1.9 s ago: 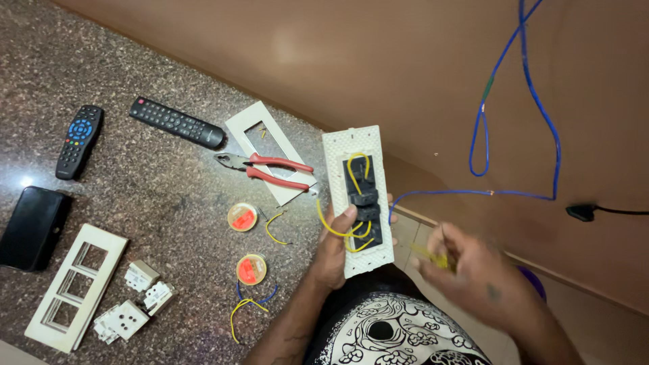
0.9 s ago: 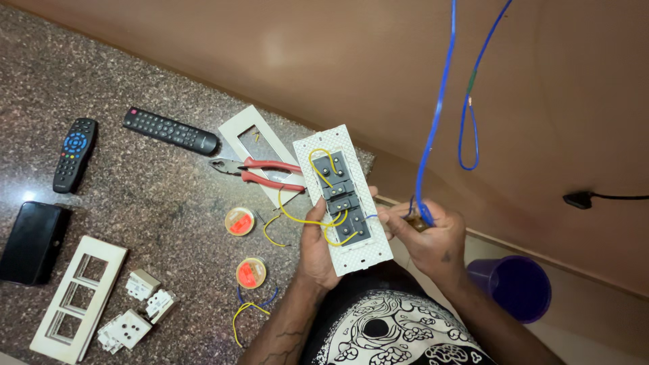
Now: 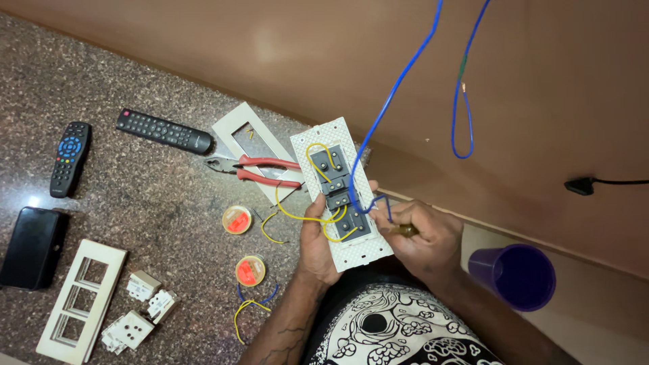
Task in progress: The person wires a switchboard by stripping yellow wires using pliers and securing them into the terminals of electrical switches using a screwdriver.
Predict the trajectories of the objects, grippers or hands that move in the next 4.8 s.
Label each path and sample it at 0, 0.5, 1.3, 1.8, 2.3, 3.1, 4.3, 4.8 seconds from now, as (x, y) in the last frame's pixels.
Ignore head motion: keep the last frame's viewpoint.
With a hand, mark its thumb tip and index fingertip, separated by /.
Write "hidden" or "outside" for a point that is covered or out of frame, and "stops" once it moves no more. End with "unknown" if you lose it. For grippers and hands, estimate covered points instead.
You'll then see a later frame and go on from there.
white switchboard with black switches and yellow wires: (340, 194) (345, 194) (349, 192) (351, 189) stops
yellow-handled screwdriver: (404, 230) (410, 220) (409, 221) (419, 212) (405, 226) (414, 211) (424, 230) (419, 231)
long blue wire: (353, 180) (337, 169) (299, 155) (314, 156) (276, 151) (295, 134) (405, 162) (405, 162)
left hand: (317, 191)/(368, 181) (326, 195)/(372, 188) (327, 196)/(373, 190) (323, 193)/(373, 187) (336, 192)/(381, 185) (330, 185)/(375, 180) (333, 191)/(378, 187) (337, 193)/(376, 181)
right hand: (377, 216)/(397, 224) (379, 214)/(396, 222) (378, 217)/(406, 226) (387, 217)/(393, 213) (392, 236)/(395, 220) (388, 220)/(396, 210) (408, 239)/(416, 222) (403, 235)/(410, 224)

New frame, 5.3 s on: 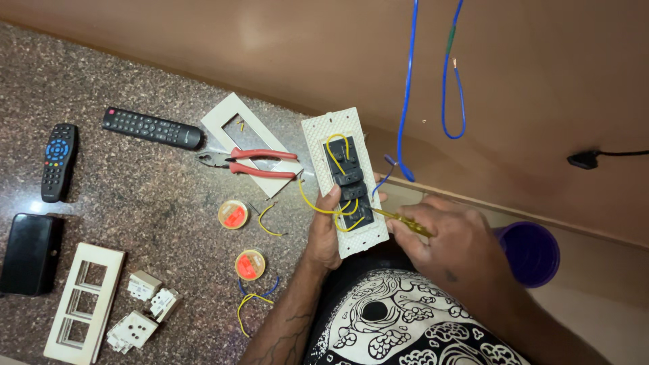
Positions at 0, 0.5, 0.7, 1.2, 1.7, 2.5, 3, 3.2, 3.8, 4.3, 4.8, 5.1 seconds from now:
white switchboard with black switches and yellow wires: (347, 182) (348, 184) (351, 186) (350, 186) (349, 184) (346, 178) (352, 177) (352, 176) (355, 176) (355, 193) (366, 185) (365, 180)
yellow-handled screwdriver: (405, 221) (402, 219) (397, 218) (394, 219) (445, 182) (413, 199) (404, 211) (412, 201) (424, 217) (488, 239) (430, 251) (439, 226)
long blue wire: (400, 154) (400, 154) (400, 154) (400, 154) (400, 154) (310, 152) (278, 181) (302, 138) (310, 132) (352, 108) (292, 115) (287, 103)
left hand: (333, 188)/(365, 174) (336, 190)/(365, 176) (341, 188)/(371, 176) (341, 190)/(366, 174) (331, 187)/(368, 174) (322, 178)/(374, 171) (328, 179)/(378, 175) (327, 176)/(380, 172) (313, 176)/(380, 171) (331, 179)/(378, 204) (327, 174)/(396, 185) (325, 170)/(382, 175)
right hand: (392, 227)/(393, 214) (390, 223)/(390, 212) (389, 225)/(387, 210) (384, 233)/(388, 215) (419, 201)/(430, 187) (383, 195)/(387, 183) (384, 209)/(385, 193) (386, 202)/(387, 188) (389, 223)/(391, 209) (420, 228)/(439, 219) (393, 235)/(405, 224) (400, 226)/(408, 213)

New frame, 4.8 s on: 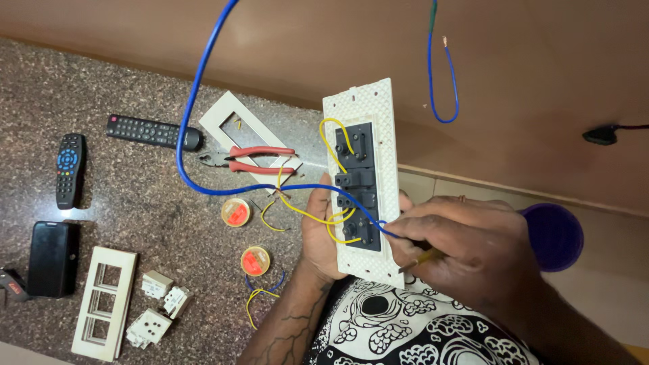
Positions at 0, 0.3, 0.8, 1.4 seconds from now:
yellow-handled screwdriver: (426, 257) (436, 229) (432, 209) (428, 202)
long blue wire: (180, 162) (196, 138) (249, 146) (304, 165)
left hand: (320, 176)/(392, 184) (319, 171)/(378, 173) (317, 170)/(374, 166) (318, 176)/(366, 167)
right hand: (386, 240)/(398, 229) (394, 230)/(402, 216) (398, 216)/(402, 202) (390, 212)/(394, 207)

